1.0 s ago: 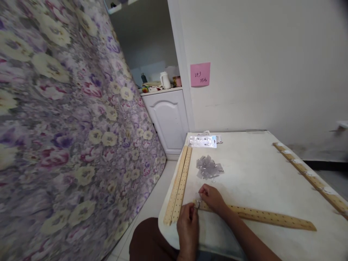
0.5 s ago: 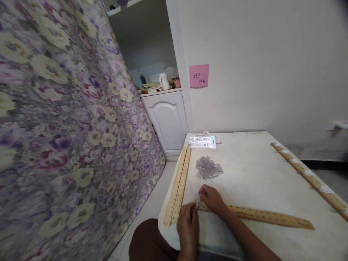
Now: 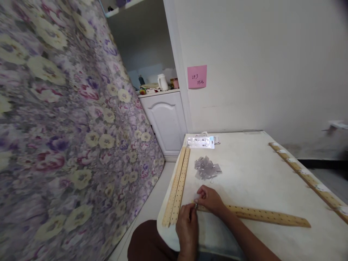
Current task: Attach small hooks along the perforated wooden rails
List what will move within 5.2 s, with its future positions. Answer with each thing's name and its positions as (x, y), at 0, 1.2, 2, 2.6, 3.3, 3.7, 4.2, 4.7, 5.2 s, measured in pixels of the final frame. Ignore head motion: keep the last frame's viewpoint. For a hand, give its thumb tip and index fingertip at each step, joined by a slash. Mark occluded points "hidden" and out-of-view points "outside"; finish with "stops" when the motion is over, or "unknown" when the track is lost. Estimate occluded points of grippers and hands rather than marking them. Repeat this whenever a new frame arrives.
small clear adhesive hook: hidden hidden (212, 179) (219, 188) (219, 201) (214, 194) (212, 192) (220, 207) (223, 216)
left hand: (194, 208)/(196, 207) (193, 210)/(193, 208) (195, 210)/(196, 212) (199, 215)/(198, 214) (215, 217)/(213, 221) (221, 221)/(217, 220) (223, 223)/(219, 224) (210, 207)/(215, 211) (223, 218)/(219, 219)
right hand: (198, 201)/(199, 196) (204, 191)/(204, 192) (214, 183)/(212, 184) (223, 187)/(224, 191) (223, 207)/(221, 206) (234, 194)/(233, 196) (218, 192)/(216, 191) (228, 206)/(228, 208) (229, 210)/(224, 204)

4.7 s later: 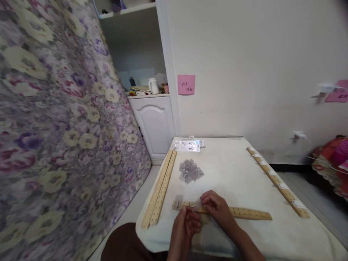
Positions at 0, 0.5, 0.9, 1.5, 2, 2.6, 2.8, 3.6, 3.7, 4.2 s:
small clear adhesive hook: (196, 205) (199, 214) (197, 210) (192, 205) (194, 205) stops
left hand: (188, 206)/(193, 211) (199, 216)/(196, 218) (196, 222)/(195, 217) (193, 219)/(194, 214) (192, 216)/(194, 214) stops
right hand: (204, 205)/(204, 207) (205, 209)/(202, 204) (201, 200)/(198, 198) stops

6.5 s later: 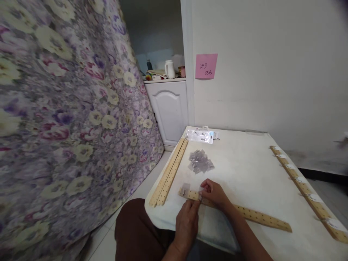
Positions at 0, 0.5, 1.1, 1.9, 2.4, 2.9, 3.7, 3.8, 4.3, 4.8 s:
perforated wooden rail: (232, 208) (232, 208) (229, 207) (219, 200) stops
small clear adhesive hook: (201, 194) (201, 193) (195, 186) stops
small clear adhesive hook: hidden hidden hidden hidden (205, 161) (213, 171) (217, 205) (215, 205) (211, 202) (211, 198)
left hand: (193, 212)/(201, 200) (193, 211)/(201, 199) (192, 211)/(198, 203) (190, 214)/(198, 208) unknown
right hand: (201, 193)/(202, 188) (201, 194)/(201, 187) (223, 211)/(221, 202) (213, 202)/(211, 194) (210, 164)/(206, 162) (217, 171)/(216, 172) (220, 209)/(219, 207) (221, 207)/(218, 202) (219, 201)/(216, 196) (215, 191)/(210, 189)

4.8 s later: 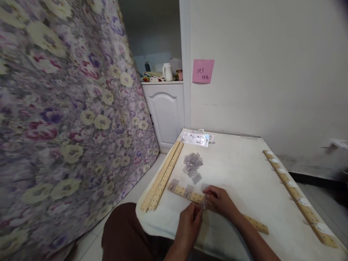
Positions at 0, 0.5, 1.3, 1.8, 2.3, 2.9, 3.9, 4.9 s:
small clear adhesive hook: (204, 203) (205, 198) (204, 197) (204, 197) (204, 198) (204, 199) (204, 195) (204, 195)
small clear adhesive hook: (206, 186) (206, 186) (206, 186) (206, 186) (206, 186) (206, 186) (206, 186) (221, 203)
left hand: (199, 213)/(201, 216) (199, 210)/(202, 214) (196, 220)/(204, 206) (197, 219)/(204, 206) (197, 218)/(204, 207) (198, 218)/(204, 208) (196, 220)/(203, 212) (213, 210)/(218, 218)
right hand: (208, 196)/(204, 194) (208, 192)/(203, 191) (207, 191)/(202, 191) (207, 191)/(202, 191) (206, 194)/(202, 191) (205, 197)/(202, 191) (215, 185)/(212, 182) (232, 208)/(231, 209)

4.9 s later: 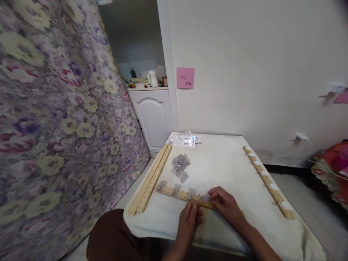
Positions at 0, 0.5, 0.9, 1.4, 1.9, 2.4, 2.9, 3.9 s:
small clear adhesive hook: (206, 198) (205, 206) (204, 206) (210, 199) stops
left hand: (197, 204)/(202, 211) (203, 207)/(199, 204) (204, 210)/(200, 206) (199, 216)/(204, 214) (200, 219)/(205, 206) (199, 220)/(206, 206) (200, 221)/(206, 205) (199, 223)/(207, 204)
right hand: (213, 200)/(212, 201) (216, 206)/(214, 210) (211, 207)/(208, 201) (213, 194)/(207, 193) (211, 193)/(205, 192) (211, 193)/(205, 192) (211, 193)/(206, 193) (210, 200)/(206, 193)

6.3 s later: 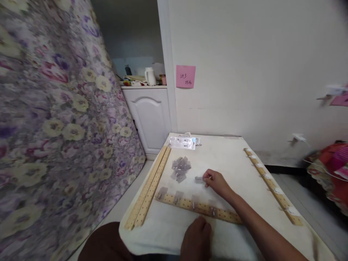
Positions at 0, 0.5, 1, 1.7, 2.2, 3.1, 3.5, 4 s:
small clear adhesive hook: (199, 180) (231, 206) (240, 217) (236, 210) stops
left hand: (205, 236)/(209, 235) (225, 226)/(226, 227) (233, 217)/(232, 228) (232, 238)/(235, 236) (227, 238)/(231, 219) stops
right hand: (205, 179)/(204, 180) (239, 213)/(239, 215) (249, 213)/(242, 206) (233, 202)/(228, 203) stops

